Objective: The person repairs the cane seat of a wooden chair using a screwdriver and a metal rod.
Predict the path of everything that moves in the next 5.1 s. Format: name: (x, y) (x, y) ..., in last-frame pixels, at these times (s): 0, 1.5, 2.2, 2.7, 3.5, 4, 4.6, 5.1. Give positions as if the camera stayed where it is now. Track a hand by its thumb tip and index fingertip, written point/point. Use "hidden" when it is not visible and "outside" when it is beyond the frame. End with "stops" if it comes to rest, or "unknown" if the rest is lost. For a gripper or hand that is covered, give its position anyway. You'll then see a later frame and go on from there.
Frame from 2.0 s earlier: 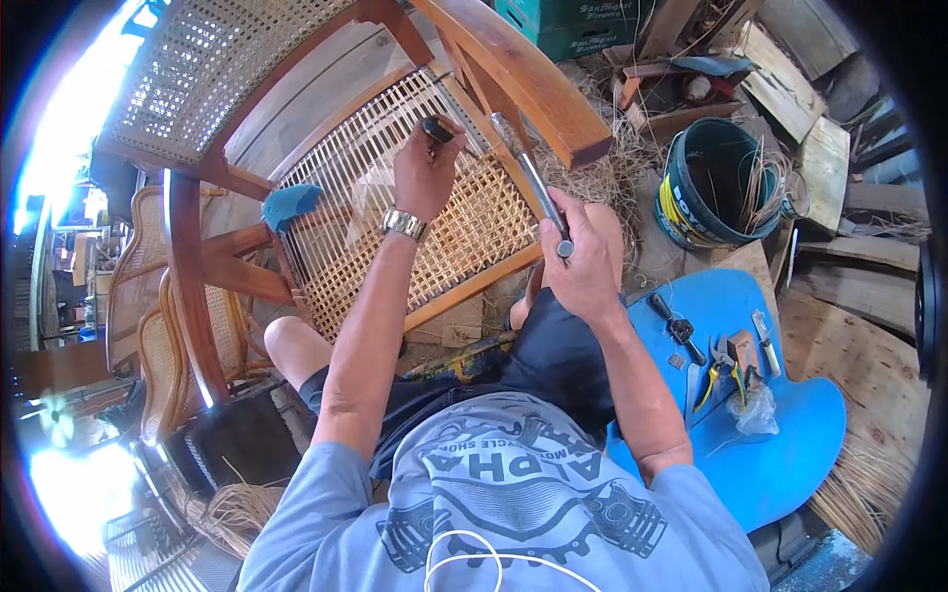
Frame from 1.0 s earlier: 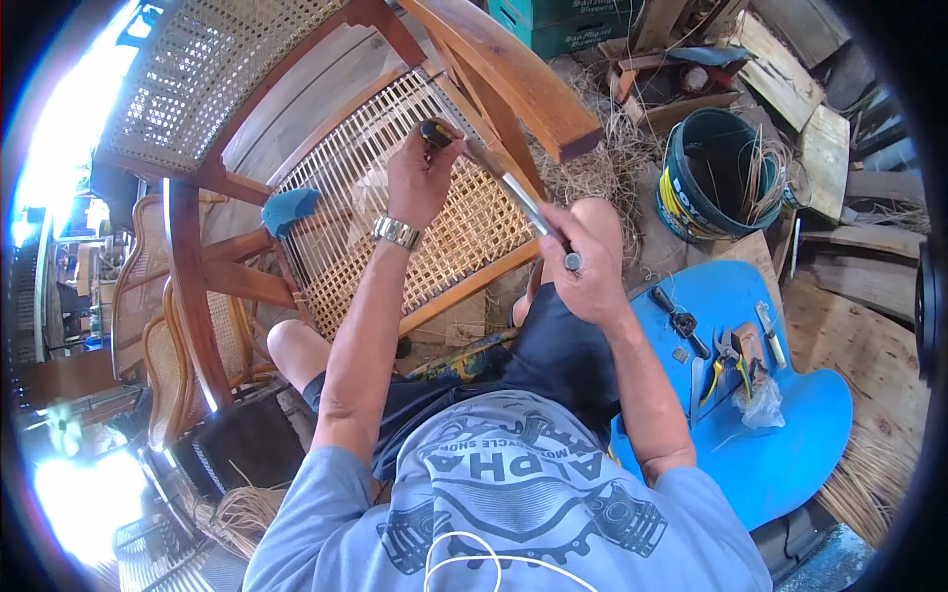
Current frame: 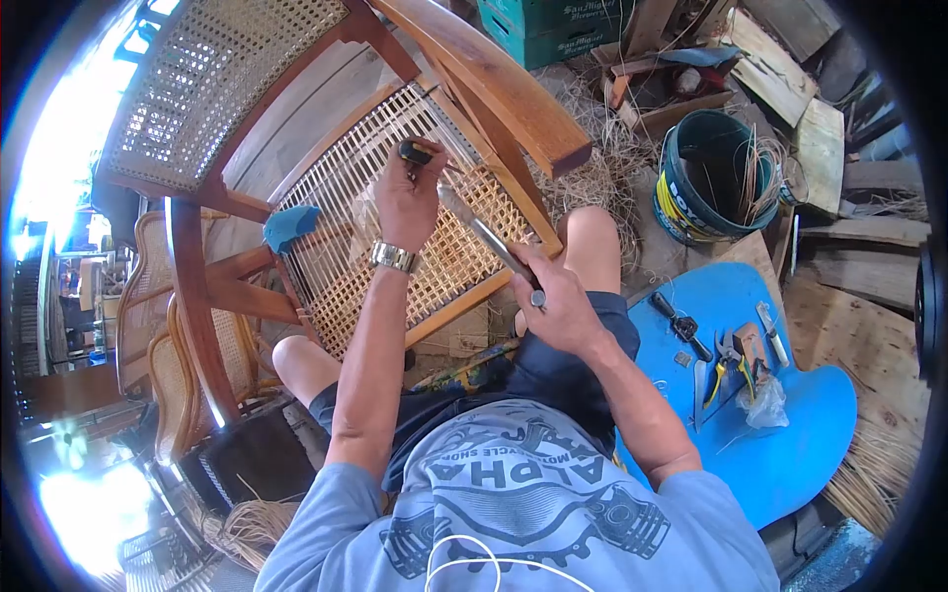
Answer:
black and yellow screwdriver: (421, 154) (426, 148) (434, 148) (431, 145) (439, 134) (349, 223) (426, 181) (421, 176)
metal rod: (492, 241) (545, 225) (502, 243) (480, 250) (529, 193) (574, 282) (496, 304) (483, 282)
left hand: (443, 157)/(433, 150) (448, 155)/(433, 147) (456, 152)/(443, 142) (451, 149)/(438, 141) (461, 142)/(448, 132) (342, 219)/(337, 211) (448, 186)/(440, 177) (443, 180)/(433, 172)
right hand: (517, 278)/(516, 242) (564, 268)/(569, 235) (536, 278)/(532, 245) (505, 280)/(501, 248) (545, 239)/(549, 208) (593, 336)/(591, 306) (523, 339)/(518, 310) (506, 315)/(498, 281)

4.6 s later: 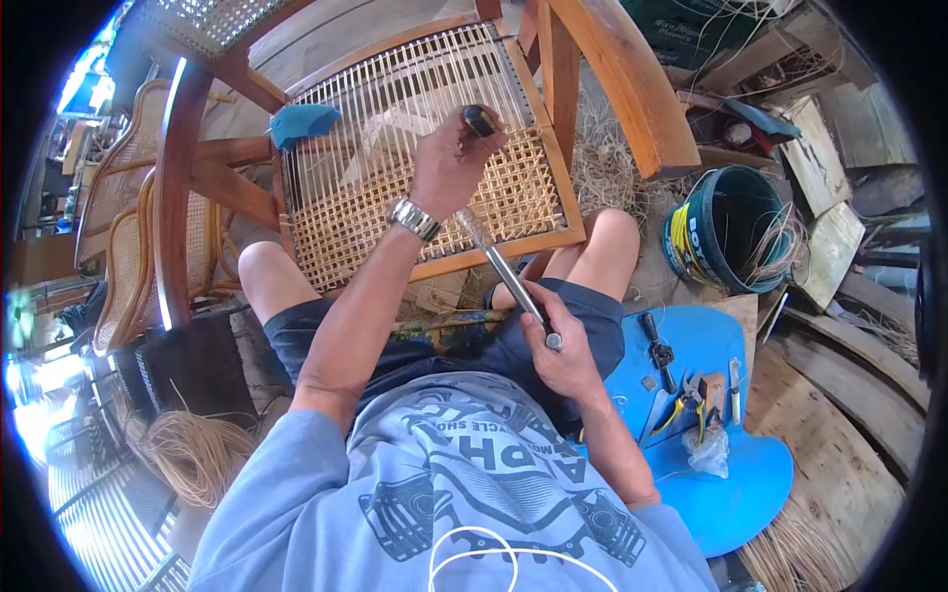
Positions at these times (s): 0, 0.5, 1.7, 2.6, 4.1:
black and yellow screwdriver: (480, 123) (476, 116) (450, 128) (467, 117) (464, 111)
metal rod: (507, 274) (504, 248) (509, 259) (519, 218) (477, 248)
left hand: (502, 137)/(495, 124) (498, 129)/(490, 116) (470, 139)/(465, 127) (486, 128)/(480, 117) (483, 123)/(473, 110)
right hand: (524, 319)/(526, 287) (517, 289)/(520, 252) (527, 308)/(532, 273) (527, 275)/(530, 237) (495, 284)/(502, 244)

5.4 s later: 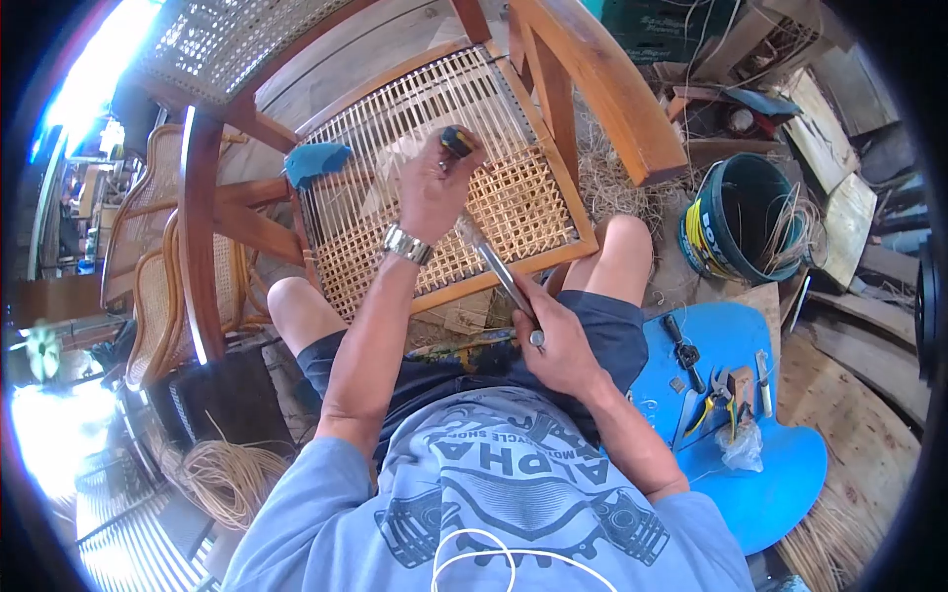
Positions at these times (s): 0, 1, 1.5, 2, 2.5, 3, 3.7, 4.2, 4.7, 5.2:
black and yellow screwdriver: (459, 145) (469, 156) (464, 156) (453, 157) (463, 175) (457, 179) (482, 160) (489, 173) (437, 150) (462, 127)
metal rod: (498, 271) (514, 292) (523, 267) (513, 294) (515, 296) (535, 292) (585, 251) (586, 247) (584, 235) (558, 204)
left hand: (477, 154)/(469, 140) (488, 170)/(479, 156) (488, 171)/(478, 157) (475, 169)/(467, 157) (484, 190)/(480, 176) (483, 191)/(481, 181) (495, 173)/(491, 160) (504, 187)/(503, 176) (454, 152)/(449, 142) (484, 144)/(477, 132)
right hand: (517, 317)/(518, 274) (545, 332)/(543, 293) (543, 318)/(544, 279) (543, 336)/(542, 297) (541, 339)/(539, 299) (557, 340)/(559, 301) (591, 304)/(598, 275) (600, 301)/(603, 270) (595, 286)/(598, 257) (566, 254)/(569, 220)

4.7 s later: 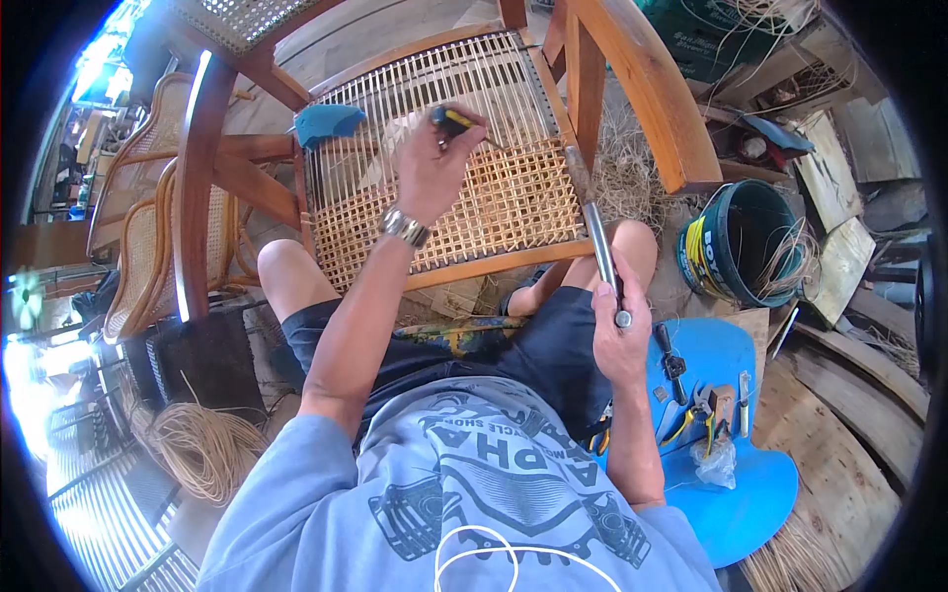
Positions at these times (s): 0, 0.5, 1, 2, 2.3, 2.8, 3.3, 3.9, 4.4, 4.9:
black and yellow screwdriver: (462, 126) (491, 108) (485, 112) (451, 124) (467, 131) (475, 119) (469, 118) (470, 117) (482, 120) (497, 129)
metal rod: (597, 234) (578, 199) (595, 204) (628, 240) (515, 274) (494, 247) (497, 237) (486, 237) (568, 211) (568, 210)
left hand: (479, 130)/(475, 120) (510, 127)/(505, 115) (508, 128)/(502, 115) (471, 131)/(469, 120) (482, 144)/(479, 132) (496, 135)/(485, 121) (490, 130)/(479, 117) (490, 127)/(483, 117) (501, 133)/(495, 123) (514, 146)/(510, 133)
right hand: (602, 286)/(608, 258) (579, 250)/(585, 216) (604, 253)/(607, 225) (625, 280)/(628, 247) (539, 317)/(540, 282) (513, 297)/(511, 257) (514, 300)/(504, 256) (503, 293)/(484, 263) (567, 268)/(584, 232) (590, 256)/(600, 221)

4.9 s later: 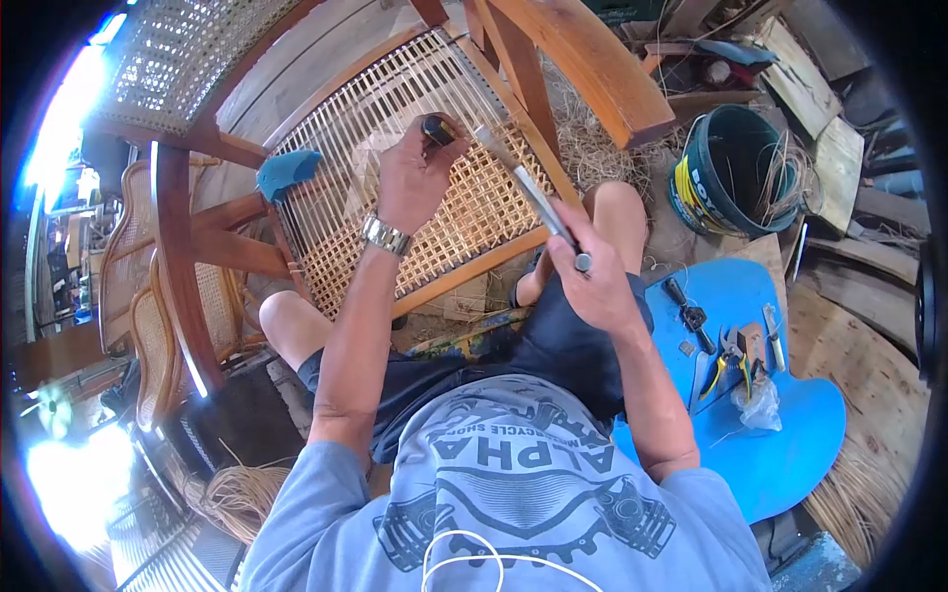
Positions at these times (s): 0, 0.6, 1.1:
black and yellow screwdriver: (440, 132) (422, 149) (428, 152)
metal rod: (532, 192) (504, 255) (528, 253)
left hand: (462, 144)/(454, 132) (447, 156)/(442, 143) (450, 161)/(445, 150)
right hand: (567, 234)/(568, 195) (527, 302)/(523, 263) (552, 301)/(549, 259)

